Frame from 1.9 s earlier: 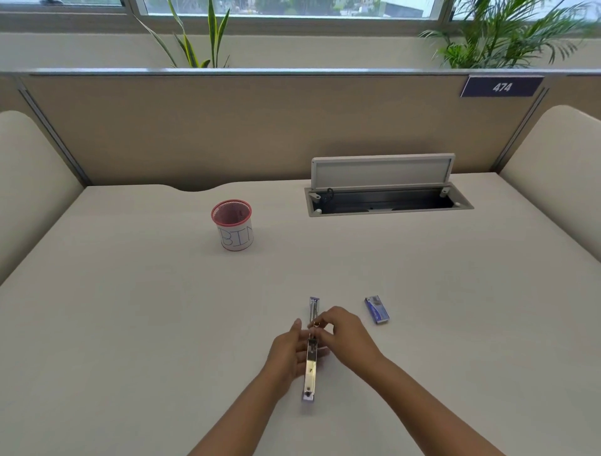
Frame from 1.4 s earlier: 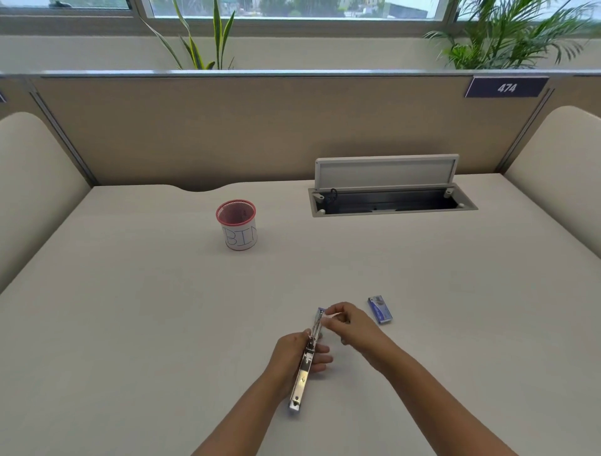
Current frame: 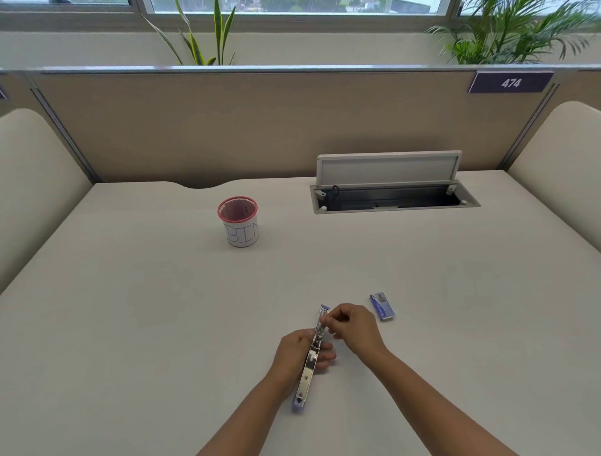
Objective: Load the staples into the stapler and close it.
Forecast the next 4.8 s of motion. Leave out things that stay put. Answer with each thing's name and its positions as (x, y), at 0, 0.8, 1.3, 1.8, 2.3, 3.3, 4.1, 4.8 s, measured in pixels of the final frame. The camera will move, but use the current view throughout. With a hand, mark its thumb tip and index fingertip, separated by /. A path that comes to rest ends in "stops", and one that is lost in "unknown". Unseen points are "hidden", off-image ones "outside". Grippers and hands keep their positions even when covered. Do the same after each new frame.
small blue and silver stapler: (312, 357) (311, 358) (311, 356) (312, 357) (309, 355) (310, 352) (313, 342) (319, 332)
left hand: (318, 332)/(327, 342) (314, 333)/(326, 339) (316, 333)/(327, 338) (310, 334)/(326, 338) (313, 334)/(323, 332) (314, 329)/(316, 324) (311, 331)/(312, 324) (311, 330)/(318, 335)
right hand: (319, 317)/(324, 323) (320, 309)/(324, 324) (339, 340)/(317, 332) (343, 327)/(323, 320) (342, 322)/(339, 317) (341, 342)/(337, 331) (321, 364)/(331, 358) (330, 338)/(329, 356)

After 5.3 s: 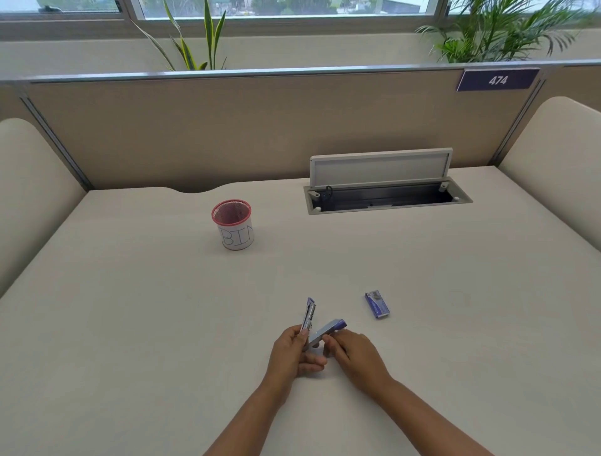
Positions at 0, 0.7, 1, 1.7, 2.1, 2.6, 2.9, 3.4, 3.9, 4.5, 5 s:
small blue and silver stapler: (316, 330) (314, 328) (313, 328) (314, 328) (319, 324) (325, 320) (339, 304) (336, 303) (338, 304) (342, 296) (343, 298)
left hand: (306, 330)/(315, 333) (305, 330)/(316, 333) (306, 330)/(313, 332) (323, 354)/(324, 335) (324, 354)/(327, 341) (326, 350)/(325, 346) (296, 337)/(299, 335) (276, 339)/(278, 326) stops
right hand: (326, 334)/(325, 354) (323, 329)/(323, 351) (323, 329)/(324, 348) (299, 336)/(322, 336) (306, 328)/(327, 332) (318, 324)/(331, 331) (331, 308)/(345, 320) (330, 308)/(343, 320) (331, 308)/(343, 320) (318, 299)/(336, 294) (329, 297)/(340, 305)

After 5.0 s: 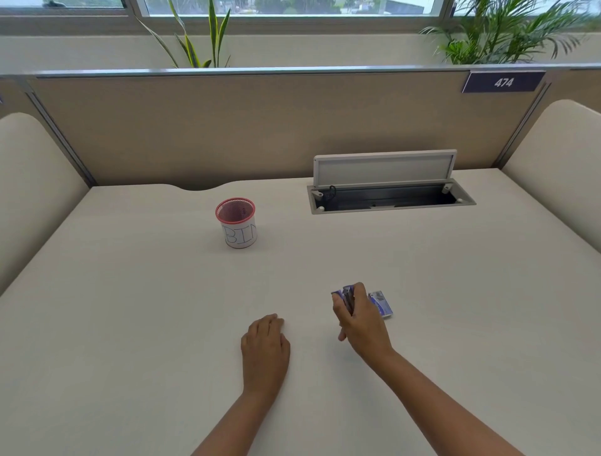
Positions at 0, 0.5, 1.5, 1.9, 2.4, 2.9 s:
small blue and silver stapler: (347, 298) (352, 297) (344, 296) (333, 294) (326, 295) (326, 296)
left hand: (279, 341)/(280, 325) (280, 348)/(282, 329) (279, 346)/(281, 328) (279, 350)/(281, 331) (278, 348)/(279, 327) (358, 345)/(346, 310)
right hand: (332, 296)/(343, 305) (342, 295)/(351, 304) (331, 288)/(346, 298) (326, 288)/(340, 290) (314, 291)/(338, 289) (360, 300)/(363, 277)

